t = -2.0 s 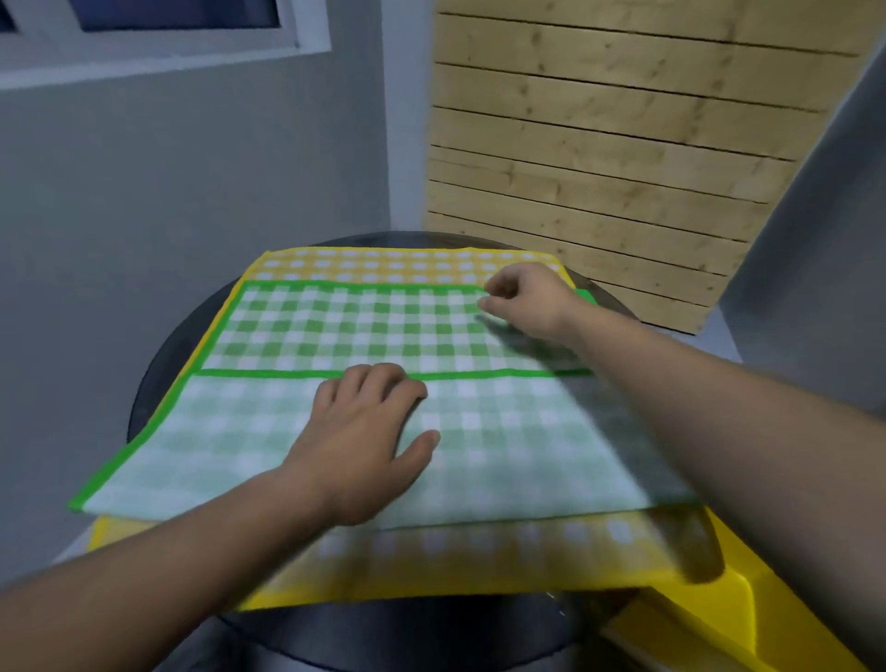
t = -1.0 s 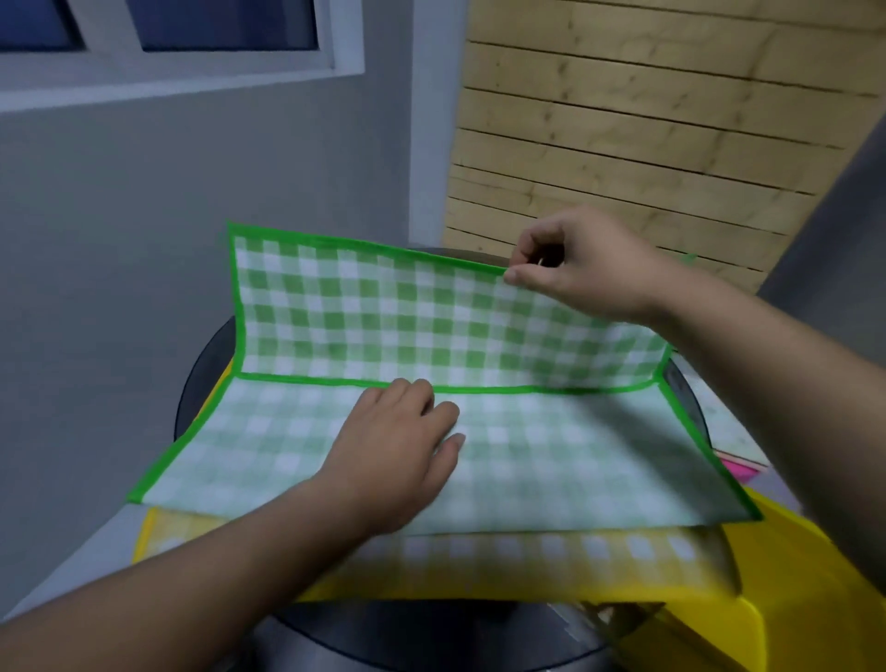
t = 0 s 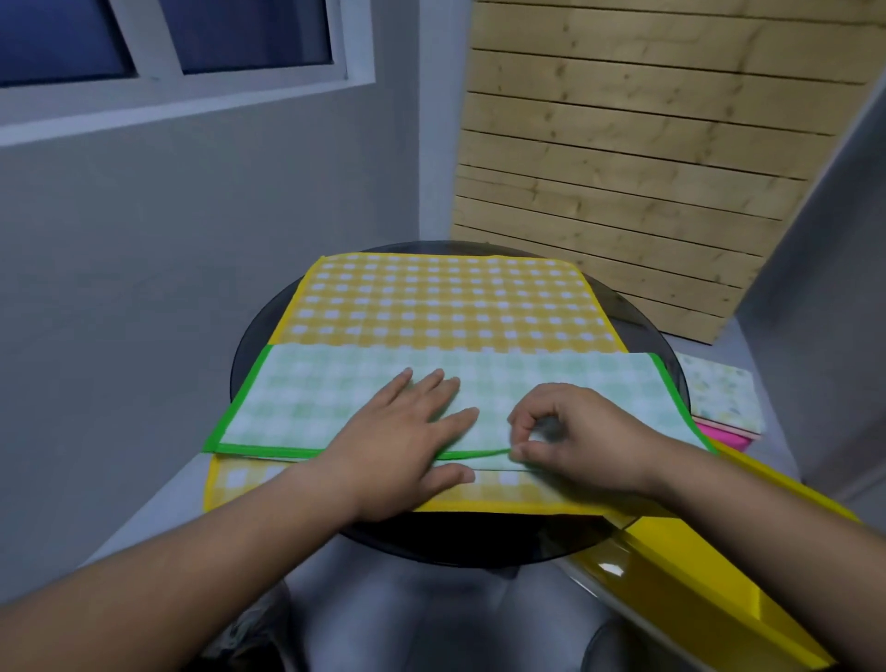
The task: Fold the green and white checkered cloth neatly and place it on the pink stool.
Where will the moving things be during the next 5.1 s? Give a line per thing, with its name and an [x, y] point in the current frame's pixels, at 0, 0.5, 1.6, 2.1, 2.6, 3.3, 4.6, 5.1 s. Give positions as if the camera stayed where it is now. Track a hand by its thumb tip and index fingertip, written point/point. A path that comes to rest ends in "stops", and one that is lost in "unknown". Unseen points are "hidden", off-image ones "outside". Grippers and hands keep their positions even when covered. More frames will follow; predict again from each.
green and white checkered cloth: [464, 398] [467, 402] [460, 414] [460, 414] [460, 414] [443, 388] [459, 374] [458, 352]
left hand: [474, 471]/[476, 405] [469, 468]/[480, 417] [390, 378]/[358, 337] [444, 391]/[451, 350] [438, 384]/[441, 349] [409, 341]/[388, 350] [458, 584]/[465, 524] [448, 478]/[445, 447]
right hand: [508, 453]/[519, 452] [508, 467]/[512, 470] [466, 395]/[460, 353] [472, 395]/[468, 353] [578, 371]/[592, 338] [495, 382]/[494, 369] [483, 579]/[491, 546] [498, 450]/[506, 452]

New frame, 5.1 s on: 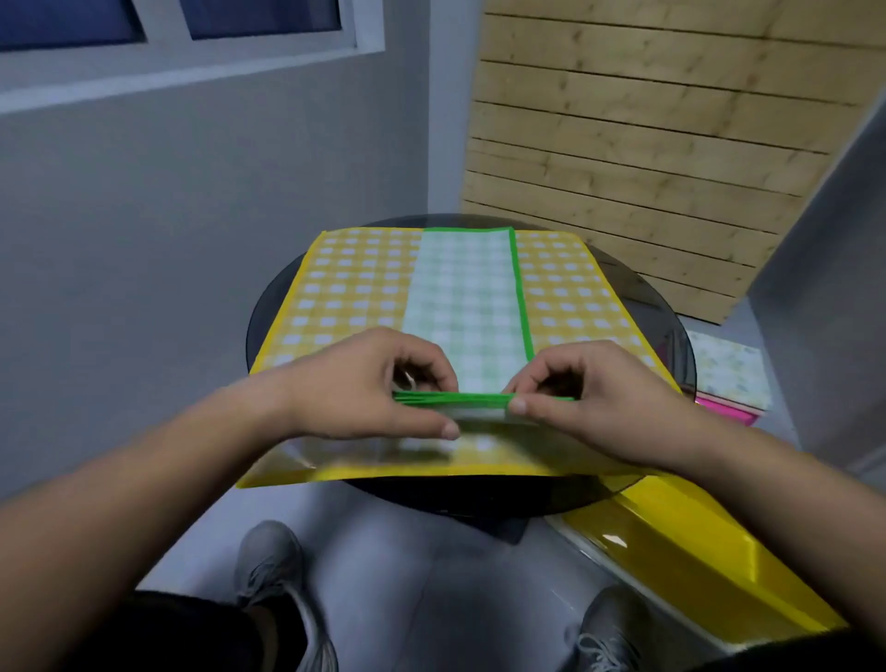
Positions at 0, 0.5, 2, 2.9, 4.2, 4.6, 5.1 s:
green and white checkered cloth: [468, 319] [470, 300] [472, 304] [474, 324] [476, 321] [474, 318] [469, 291]
left hand: [458, 431]/[455, 404] [449, 247]/[442, 246] [437, 339]/[417, 321] [473, 374]/[458, 328] [483, 418]/[473, 395] [483, 417]/[475, 394] [471, 311]/[466, 316]
right hand: [506, 407]/[514, 408] [520, 295]/[516, 291] [531, 337]/[527, 335] [525, 374]/[517, 348] [511, 421]/[514, 410] [512, 400]/[514, 408] [526, 324]/[525, 314]

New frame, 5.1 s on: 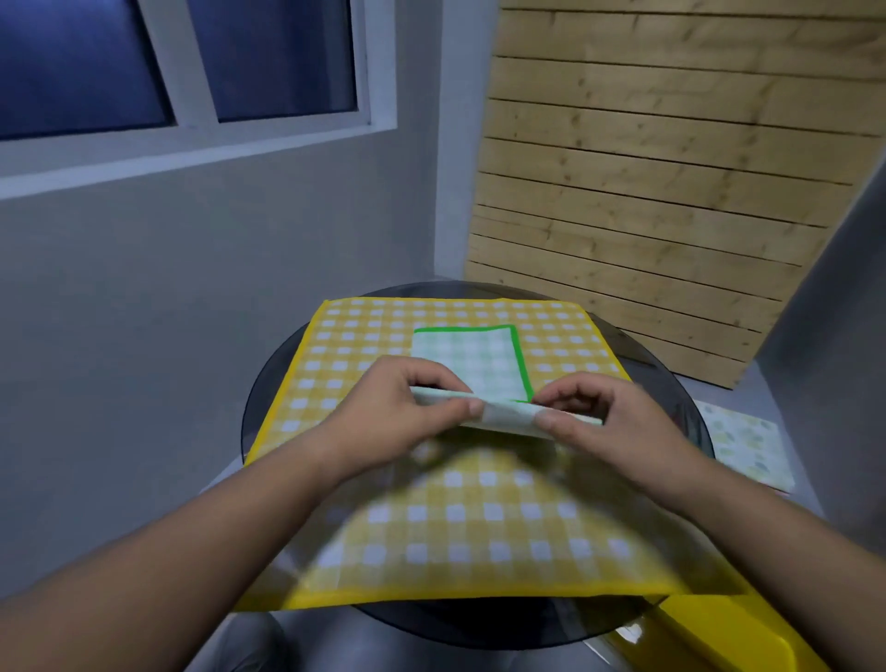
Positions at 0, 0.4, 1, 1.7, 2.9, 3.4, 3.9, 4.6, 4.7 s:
green and white checkered cloth: [475, 384] [474, 368] [471, 387] [465, 386] [467, 387] [467, 386] [680, 371] [806, 399] [794, 410]
left hand: [477, 405]/[472, 411] [452, 333]/[434, 323] [427, 394]/[411, 363] [447, 375]/[452, 360] [434, 372]/[396, 341] [435, 381]/[409, 373] [616, 369]/[593, 329] [759, 394]/[740, 385] [751, 403]/[733, 395]
right hand: [535, 419]/[534, 408] [524, 400]/[513, 392] [516, 399]/[518, 389] [475, 383]/[473, 353] [516, 373]/[530, 356] [513, 394]/[526, 385] [757, 394]/[777, 365] [855, 418]/[851, 416] [840, 427]/[840, 426]

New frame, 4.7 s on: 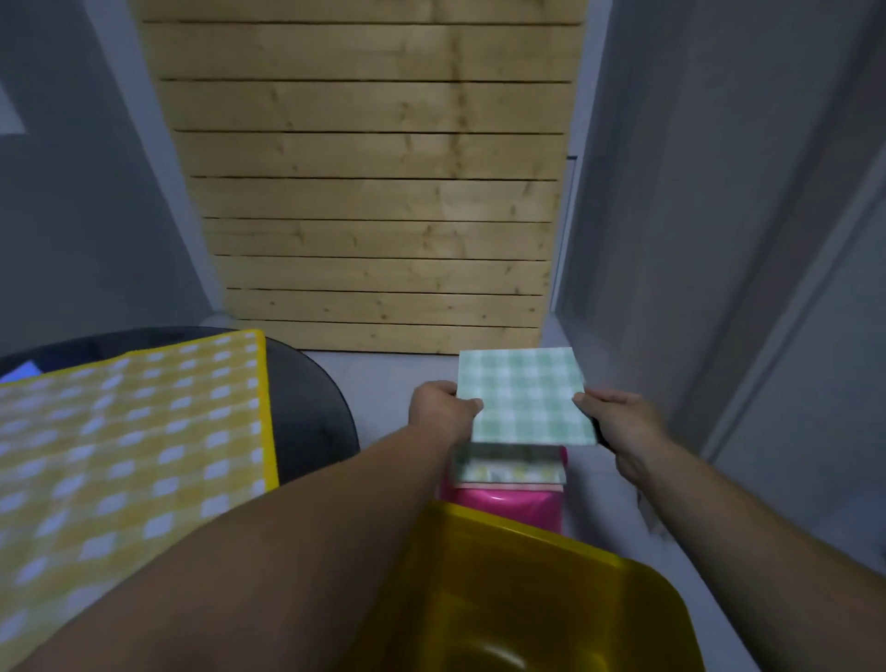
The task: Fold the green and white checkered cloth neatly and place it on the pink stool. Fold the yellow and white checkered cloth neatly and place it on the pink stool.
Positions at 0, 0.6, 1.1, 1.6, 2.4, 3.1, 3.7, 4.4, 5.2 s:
green and white checkered cloth: [523, 396] [511, 429] stops
yellow and white checkered cloth: [125, 450] [125, 450] [125, 450] [125, 450] [125, 450] [125, 450] [164, 499] [120, 505] [134, 472]
left hand: [481, 402]/[467, 395] [491, 434]/[461, 423] [487, 441]/[465, 437] [493, 429]/[452, 427] outside unknown
right hand: [573, 400]/[577, 397] [549, 436]/[563, 428] [544, 438]/[561, 428] [554, 435]/[563, 433] outside unknown

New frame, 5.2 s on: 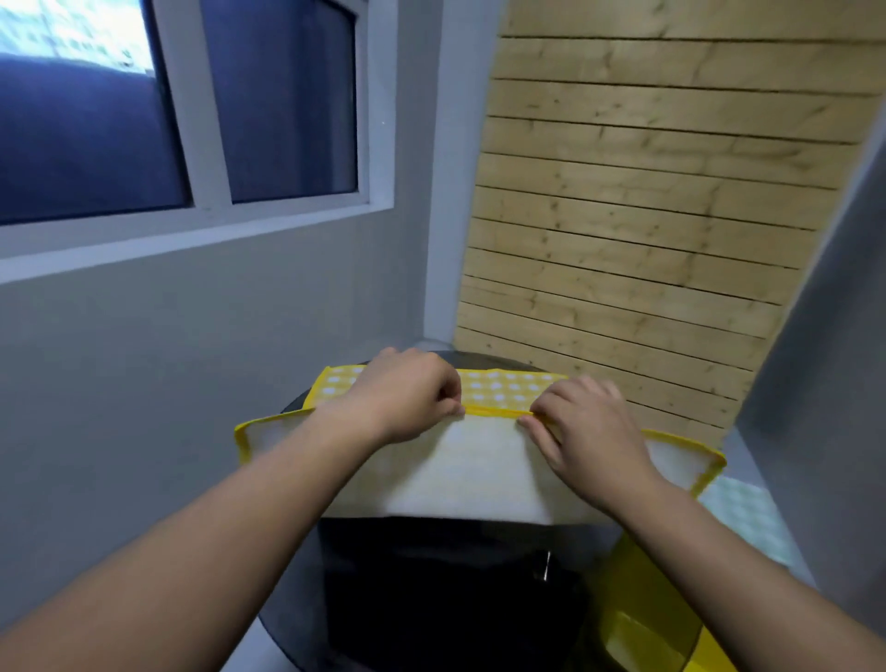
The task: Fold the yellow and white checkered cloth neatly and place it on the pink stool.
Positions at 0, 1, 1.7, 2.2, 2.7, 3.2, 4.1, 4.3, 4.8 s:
yellow and white checkered cloth: [478, 443] [456, 447] [450, 438] stops
left hand: [465, 398]/[456, 399] [433, 410]/[432, 418] [433, 409]/[433, 416] [434, 411]/[434, 413] [419, 487]/[417, 454] [386, 491]/[382, 449] [419, 465]/[435, 446] [431, 469]/[433, 442] [435, 473]/[433, 436]
right hand: [527, 416]/[543, 426] [511, 417]/[520, 424] [440, 473]/[443, 443] [434, 496]/[442, 447] [435, 496]/[439, 446] [435, 496]/[442, 447] [435, 496]/[443, 447] [435, 497]/[443, 447] [562, 499]/[564, 448]

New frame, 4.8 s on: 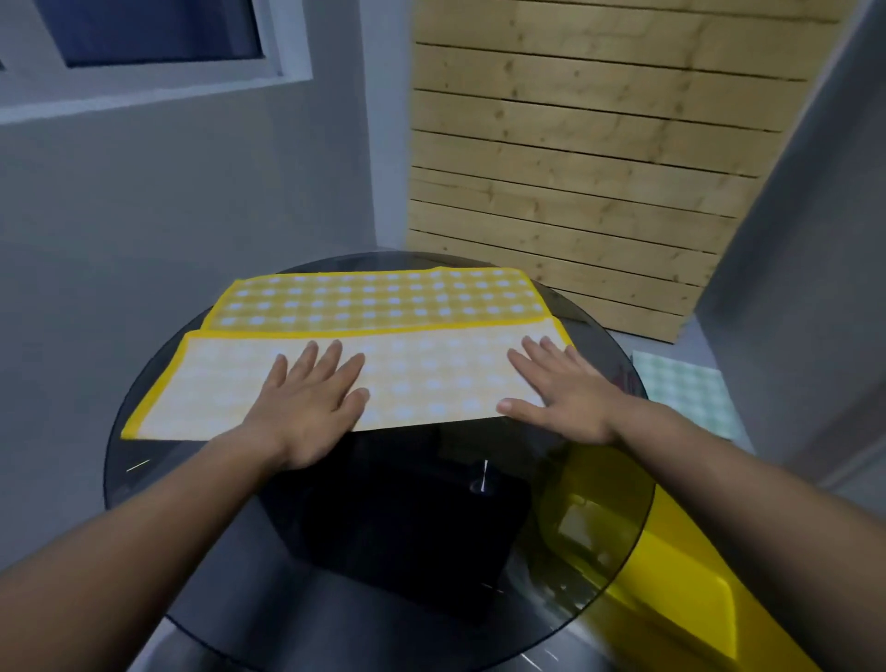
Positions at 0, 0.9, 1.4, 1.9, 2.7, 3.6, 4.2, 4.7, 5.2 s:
yellow and white checkered cloth: [388, 346] [388, 346] [376, 355] [383, 335] [390, 372] [391, 377] [385, 381] stops
left hand: [360, 388]/[359, 348] [377, 358]/[357, 352] [371, 360]/[354, 351] [364, 357]/[353, 361] [386, 432]/[389, 375] [361, 424]/[384, 383] [364, 423]/[383, 385] [364, 360]/[354, 327] [277, 343]/[239, 318]
right hand: [504, 403]/[511, 347] [438, 296]/[441, 295] [428, 270]/[435, 260] [436, 241]/[444, 247] [464, 418]/[466, 414] [464, 420]/[459, 427] [388, 374]/[387, 336] stops

